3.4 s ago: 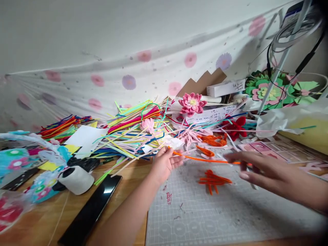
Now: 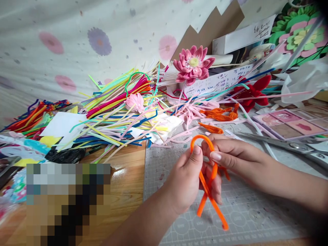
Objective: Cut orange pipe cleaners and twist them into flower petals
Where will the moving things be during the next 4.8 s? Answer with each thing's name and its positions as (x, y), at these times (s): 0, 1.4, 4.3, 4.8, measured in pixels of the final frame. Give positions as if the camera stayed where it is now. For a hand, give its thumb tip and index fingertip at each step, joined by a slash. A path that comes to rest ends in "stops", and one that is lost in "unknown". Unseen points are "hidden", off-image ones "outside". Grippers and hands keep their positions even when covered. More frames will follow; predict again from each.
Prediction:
orange pipe cleaner: (204, 154) (213, 145) (150, 127) (154, 127)
silver scissors: (297, 148) (297, 148) (196, 151) (196, 154)
left hand: (197, 145)/(217, 158) (221, 172)/(232, 174) (154, 131)/(156, 149) (161, 135)/(158, 150)

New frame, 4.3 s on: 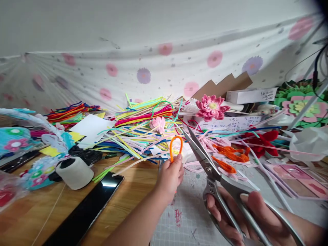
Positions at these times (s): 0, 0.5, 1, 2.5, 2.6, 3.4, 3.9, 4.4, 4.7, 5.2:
orange pipe cleaner: (176, 149) (177, 149) (180, 158) (177, 159) (180, 163) (209, 209) (220, 189) (217, 188) (218, 186) (224, 191)
silver scissors: (223, 181) (218, 185) (230, 192) (256, 152) (250, 155) (264, 166) stops
short orange pipe cleaner piece: hidden hidden hidden hidden hidden (202, 169) (183, 169) stops
left hand: (181, 154)/(178, 171) (183, 159)/(177, 172) (187, 165)/(178, 176) (182, 154)/(186, 161) (187, 158)/(189, 162) (205, 185)/(205, 191) (213, 202)/(205, 213) (210, 193)/(207, 208) (207, 183)/(209, 192) (217, 195)/(216, 202)
right hand: (256, 198)/(209, 210) (246, 196)/(217, 215) (255, 198)/(225, 237) (243, 154)/(246, 154) (244, 156)/(248, 156) (228, 188)/(223, 186) (231, 177)/(223, 175) (228, 187)/(222, 187) (235, 191)/(227, 195) (228, 194)/(225, 199)

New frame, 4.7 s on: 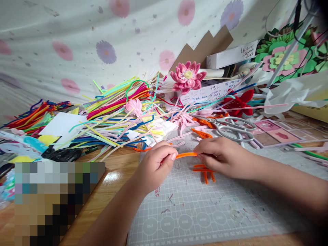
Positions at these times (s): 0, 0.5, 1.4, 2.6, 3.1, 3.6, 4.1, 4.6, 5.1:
orange pipe cleaner: (187, 155) (192, 159) (192, 161) (192, 166) (177, 157) (176, 153) (173, 150) (175, 146) (180, 148)
folded orange pipe cleaner: (216, 164) (216, 164) (216, 164) (216, 164) (216, 164) (204, 158) (205, 156) (204, 152) (199, 144)
left hand: (175, 155)/(178, 162) (187, 163)/(186, 170) (186, 158)/(184, 166) (193, 167)/(186, 171) (183, 157)/(180, 160) (179, 154)/(173, 154) (169, 144)/(169, 155) (174, 150)/(172, 155) (178, 153)/(174, 165)
right hand: (202, 156)/(196, 161) (194, 160)/(193, 165) (194, 165)/(188, 158) (193, 168)/(194, 169) (202, 152)/(203, 152) (210, 158)/(207, 163) (197, 146)/(199, 151) (199, 151)/(186, 136) (199, 142)/(191, 145)

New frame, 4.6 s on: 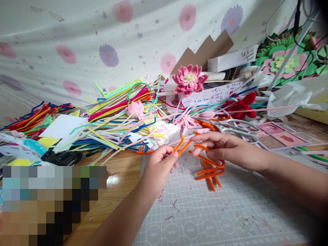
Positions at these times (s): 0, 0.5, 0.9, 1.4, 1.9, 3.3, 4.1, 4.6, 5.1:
orange pipe cleaner: (178, 149) (184, 152) (190, 163) (192, 166) (198, 181) (182, 144) (191, 145) (209, 152) (184, 145)
folded orange pipe cleaner: (210, 156) (205, 147) (198, 150) (198, 151) (200, 164) (201, 148) (207, 167) (212, 170) (201, 163)
left hand: (178, 153)/(176, 158) (183, 157)/(178, 169) (182, 170)/(176, 179) (185, 172)/(179, 181) (190, 184)/(178, 194) (178, 151)/(177, 154) (188, 157)/(184, 159) (198, 171)/(198, 171) (190, 164)/(191, 165)
right hand: (204, 155)/(191, 139) (204, 145)/(196, 148) (198, 159)/(196, 160) (200, 159)/(199, 166) (207, 173)/(210, 181) (202, 151)/(202, 155) (198, 156)/(194, 150) (198, 157)/(203, 154) (198, 159)/(190, 157)

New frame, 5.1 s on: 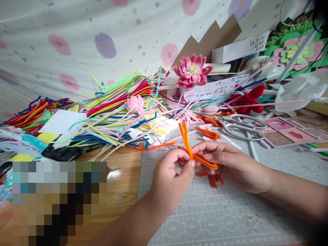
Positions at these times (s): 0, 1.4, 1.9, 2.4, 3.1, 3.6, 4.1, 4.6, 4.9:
orange pipe cleaner: (187, 142) (185, 145) (183, 146) (187, 161) (177, 149) (187, 153) (176, 145) (174, 146) (168, 146)
folded orange pipe cleaner: (205, 161) (196, 157) (197, 153) (202, 164) (207, 164) (205, 161) stops
left hand: (193, 162)/(193, 163) (191, 159)/(186, 141) (189, 157)/(184, 146) (197, 164)/(197, 166) (174, 146)/(171, 147) (191, 158)/(199, 158) (186, 152)/(185, 154) (179, 147)/(172, 148) (175, 147)/(170, 147)
right hand: (201, 157)/(192, 154) (199, 172)/(212, 182) (203, 161)/(218, 171) (201, 169)/(208, 178) (207, 177)/(209, 190) (198, 170)/(199, 182) (194, 169)/(206, 178) (196, 166)/(211, 178) (206, 171)/(206, 169)

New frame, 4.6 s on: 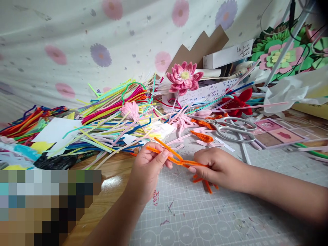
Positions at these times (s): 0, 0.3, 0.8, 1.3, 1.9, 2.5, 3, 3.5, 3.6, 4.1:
orange pipe cleaner: (165, 152) (160, 152) (182, 164) (169, 166) (160, 166) (158, 171) (161, 174) (159, 161) (160, 161) (165, 155)
folded orange pipe cleaner: (193, 164) (194, 165) (209, 191) (208, 200) (199, 166) (197, 171) (190, 180) (180, 189) (181, 188) (182, 181)
folded orange pipe cleaner: (200, 177) (200, 177) (200, 177) (200, 177) (200, 177) hidden hidden (208, 173) (205, 170) (202, 165)
left hand: (170, 152)/(163, 154) (166, 152)/(161, 153) (188, 177)/(183, 164) (187, 173)/(188, 179) (176, 163)/(175, 158) (173, 163)/(173, 160) (177, 168)/(180, 167) (176, 164)/(171, 162) (177, 163)/(173, 161) (179, 160)/(177, 158)
right hand: (187, 171)/(203, 183) (196, 176)/(198, 174) (188, 173)/(192, 181) (193, 186)/(190, 187) (189, 169)/(190, 172) (192, 173)/(187, 179) (190, 187)/(190, 189) (210, 175)/(212, 178) (207, 171)/(207, 176) (200, 158)/(197, 160)

